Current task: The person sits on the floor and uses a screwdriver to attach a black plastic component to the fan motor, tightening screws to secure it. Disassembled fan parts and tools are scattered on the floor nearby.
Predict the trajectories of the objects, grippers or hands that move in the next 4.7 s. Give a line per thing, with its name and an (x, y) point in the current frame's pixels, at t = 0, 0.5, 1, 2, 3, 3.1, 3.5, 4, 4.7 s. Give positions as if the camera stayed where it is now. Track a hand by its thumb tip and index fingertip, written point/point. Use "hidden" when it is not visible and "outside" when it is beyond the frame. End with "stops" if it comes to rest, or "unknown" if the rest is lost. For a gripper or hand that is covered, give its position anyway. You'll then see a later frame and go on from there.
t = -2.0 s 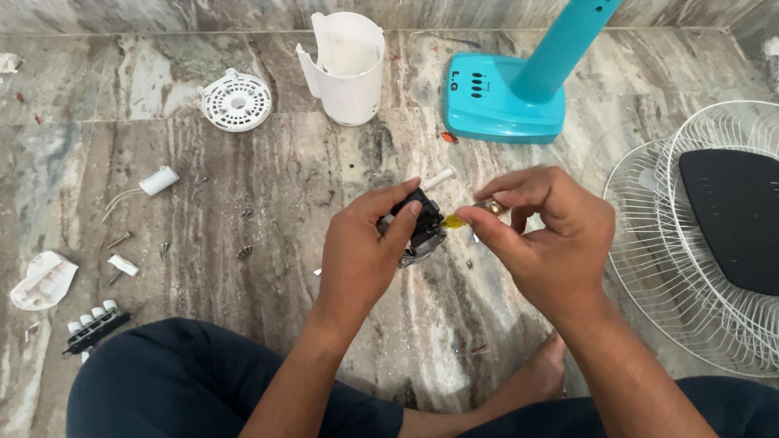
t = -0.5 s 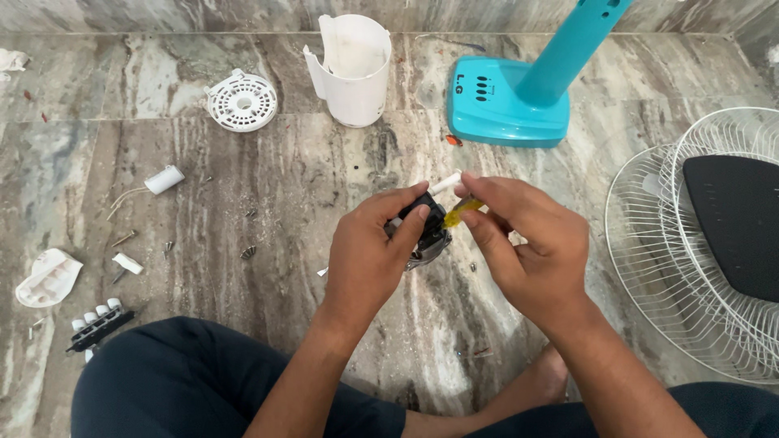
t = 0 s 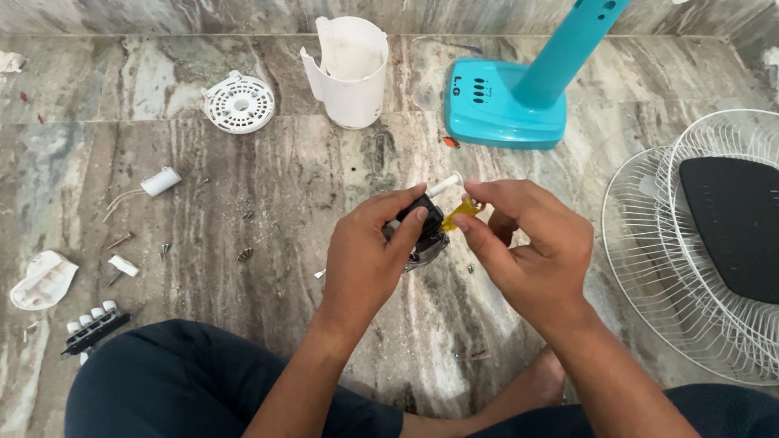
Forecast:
yellow-handled screwdriver: (459, 215) (456, 212) (452, 211) stops
left hand: (308, 183)/(318, 169) (332, 169)/(320, 151) (311, 173)/(306, 151) (301, 178)/(300, 156) (313, 174)/(318, 156) (317, 173)/(320, 153) (314, 176)/(317, 150) (307, 184)/(306, 164) (329, 163)/(324, 142)
right hand: (598, 174)/(599, 151) (599, 164)/(599, 138) (598, 176)/(606, 154) (555, 151)/(569, 124) (586, 154)/(595, 120) (594, 165)/(604, 136) (602, 179)/(572, 172) (590, 169)/(580, 149) (595, 171)/(584, 150)

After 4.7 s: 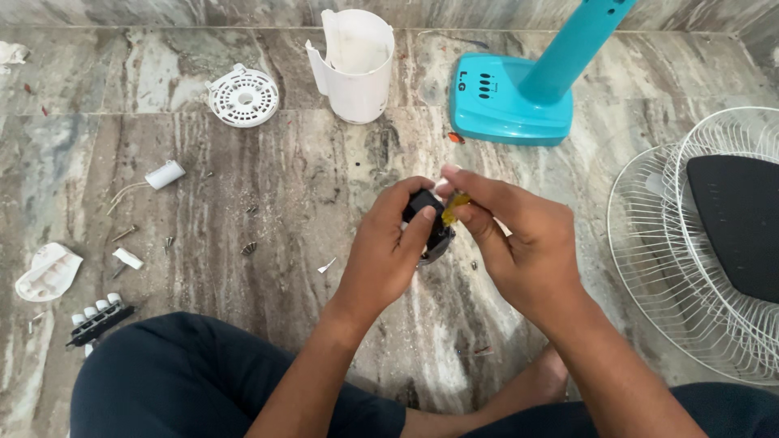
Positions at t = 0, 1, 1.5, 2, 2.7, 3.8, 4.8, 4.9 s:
yellow-handled screwdriver: (454, 209) (461, 208) (466, 199) (464, 199) (468, 197) (463, 197) (474, 193) (473, 195)
left hand: (334, 160)/(330, 140) (303, 189)/(309, 158) (311, 183)/(313, 152) (314, 176)/(309, 151) (310, 197)/(313, 172) (299, 202)/(307, 179) (306, 185)/(298, 170) (303, 184)/(296, 165)
right hand: (604, 172)/(594, 151) (592, 180)/(602, 163) (622, 162)/(629, 134) (625, 191)/(615, 153) (615, 200)/(629, 165) (606, 159)/(634, 132) (621, 173)/(607, 155) (639, 206)/(623, 170)

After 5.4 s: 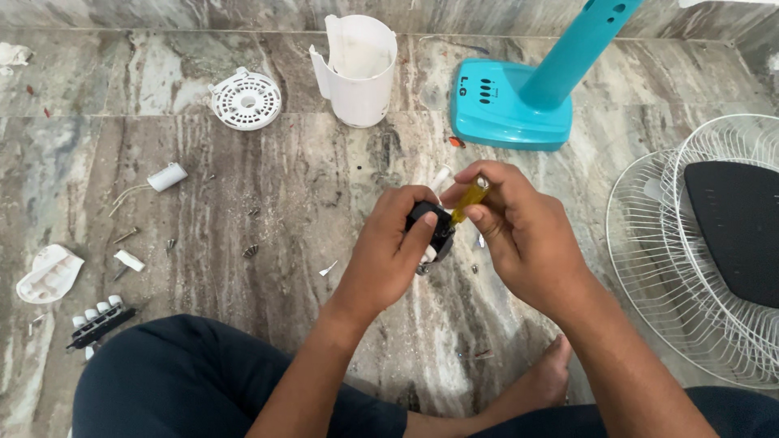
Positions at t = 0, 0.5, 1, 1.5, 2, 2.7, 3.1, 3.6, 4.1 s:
fan motor with black plastic gearbox: (433, 232) (436, 232) (434, 229) (436, 231) (429, 227) (419, 220) (424, 225) stops
yellow-handled screwdriver: (469, 202) (476, 198) (473, 199) (482, 192) (507, 228) (485, 247) (488, 247) (496, 230) (479, 227)
small metal screw: (475, 268) (475, 268) (475, 268) (475, 268) (475, 268) hidden hidden (480, 241) (433, 228)
left hand: (326, 177)/(325, 159) (348, 176)/(332, 170) (333, 186)/(321, 175) (356, 180)/(340, 172) (331, 172)/(324, 157) (347, 161)/(336, 146) (308, 192)/(313, 178) (343, 156)/(327, 136) (348, 158)/(328, 142)
right hand: (566, 141)/(584, 123) (605, 160)/(603, 148) (612, 182)/(588, 166) (597, 177)/(576, 171) (615, 198)/(600, 188) (570, 206)/(562, 220) (583, 218)/(561, 217) (558, 163)/(565, 170) (604, 215)/(582, 188)

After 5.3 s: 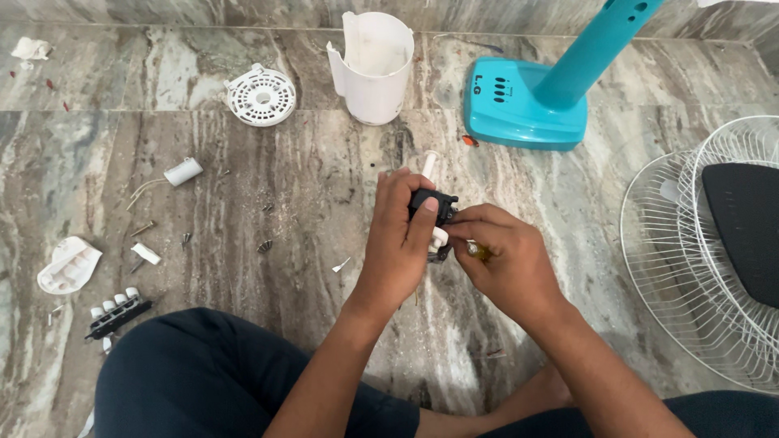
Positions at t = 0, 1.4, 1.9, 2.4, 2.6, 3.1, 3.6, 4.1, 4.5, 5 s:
yellow-handled screwdriver: (478, 251) (494, 210) (479, 202) (492, 205) (486, 206) (474, 213) (479, 214) (477, 211) stops
left hand: (339, 171)/(342, 158) (411, 158)/(391, 131) (340, 166)/(339, 142) (346, 176)/(345, 155) (340, 173)/(341, 149) (345, 176)/(346, 155) (340, 183)/(336, 159) (337, 175)/(341, 154) (364, 163)/(356, 143) (338, 174)/(344, 157)
right hand: (596, 258)/(582, 215) (595, 166)/(609, 140) (602, 161)/(624, 136) (640, 181)/(654, 153) (613, 161)/(621, 147) (646, 191)/(637, 164) (659, 210)/(635, 173) (663, 206)/(643, 183) (652, 169)/(620, 172) (657, 179)/(642, 163)

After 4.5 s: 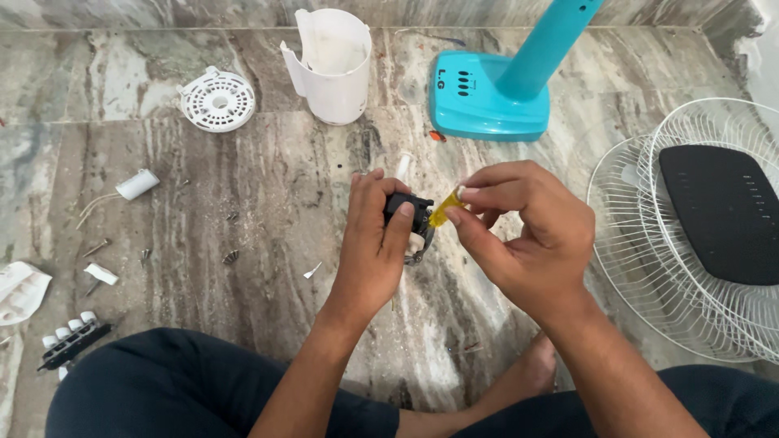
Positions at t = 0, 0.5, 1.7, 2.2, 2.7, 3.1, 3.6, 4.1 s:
left hand: (329, 165)/(317, 145) (301, 178)/(302, 161) (347, 164)/(334, 146) (343, 165)/(321, 146) (342, 164)/(319, 147) (316, 174)/(307, 152) (301, 178)/(299, 158) (324, 166)/(306, 152)
right hand: (614, 161)/(581, 167) (619, 171)/(603, 156) (609, 165)/(599, 163) (606, 152)/(602, 153) (623, 175)/(603, 168) (606, 153)/(585, 170) (615, 162)/(598, 162) (621, 169)/(613, 170)

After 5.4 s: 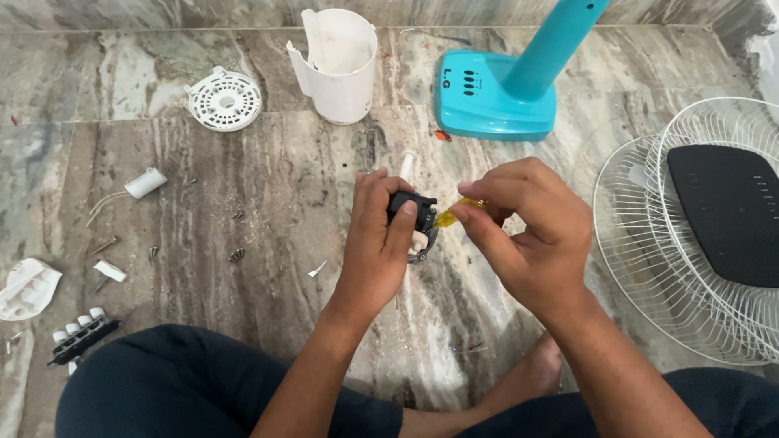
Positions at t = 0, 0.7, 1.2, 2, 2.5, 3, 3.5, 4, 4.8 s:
yellow-handled screwdriver: (454, 214) (449, 208) (456, 206) (441, 205) (453, 202) (446, 212) (442, 208) (439, 205) (448, 198)
left hand: (326, 165)/(314, 142) (331, 168)/(319, 152) (345, 161)/(324, 141) (320, 166)/(316, 150) (339, 159)/(333, 140) (330, 171)/(325, 161) (325, 174)/(315, 162) (319, 173)/(311, 155) (322, 160)/(308, 144)
right hand: (604, 156)/(600, 147) (606, 167)/(593, 155) (602, 158)/(601, 147) (577, 166)/(577, 153) (568, 154)/(582, 134) (499, 140)/(546, 108) (605, 152)/(585, 140) (600, 176)/(578, 142) (586, 136)/(584, 132)

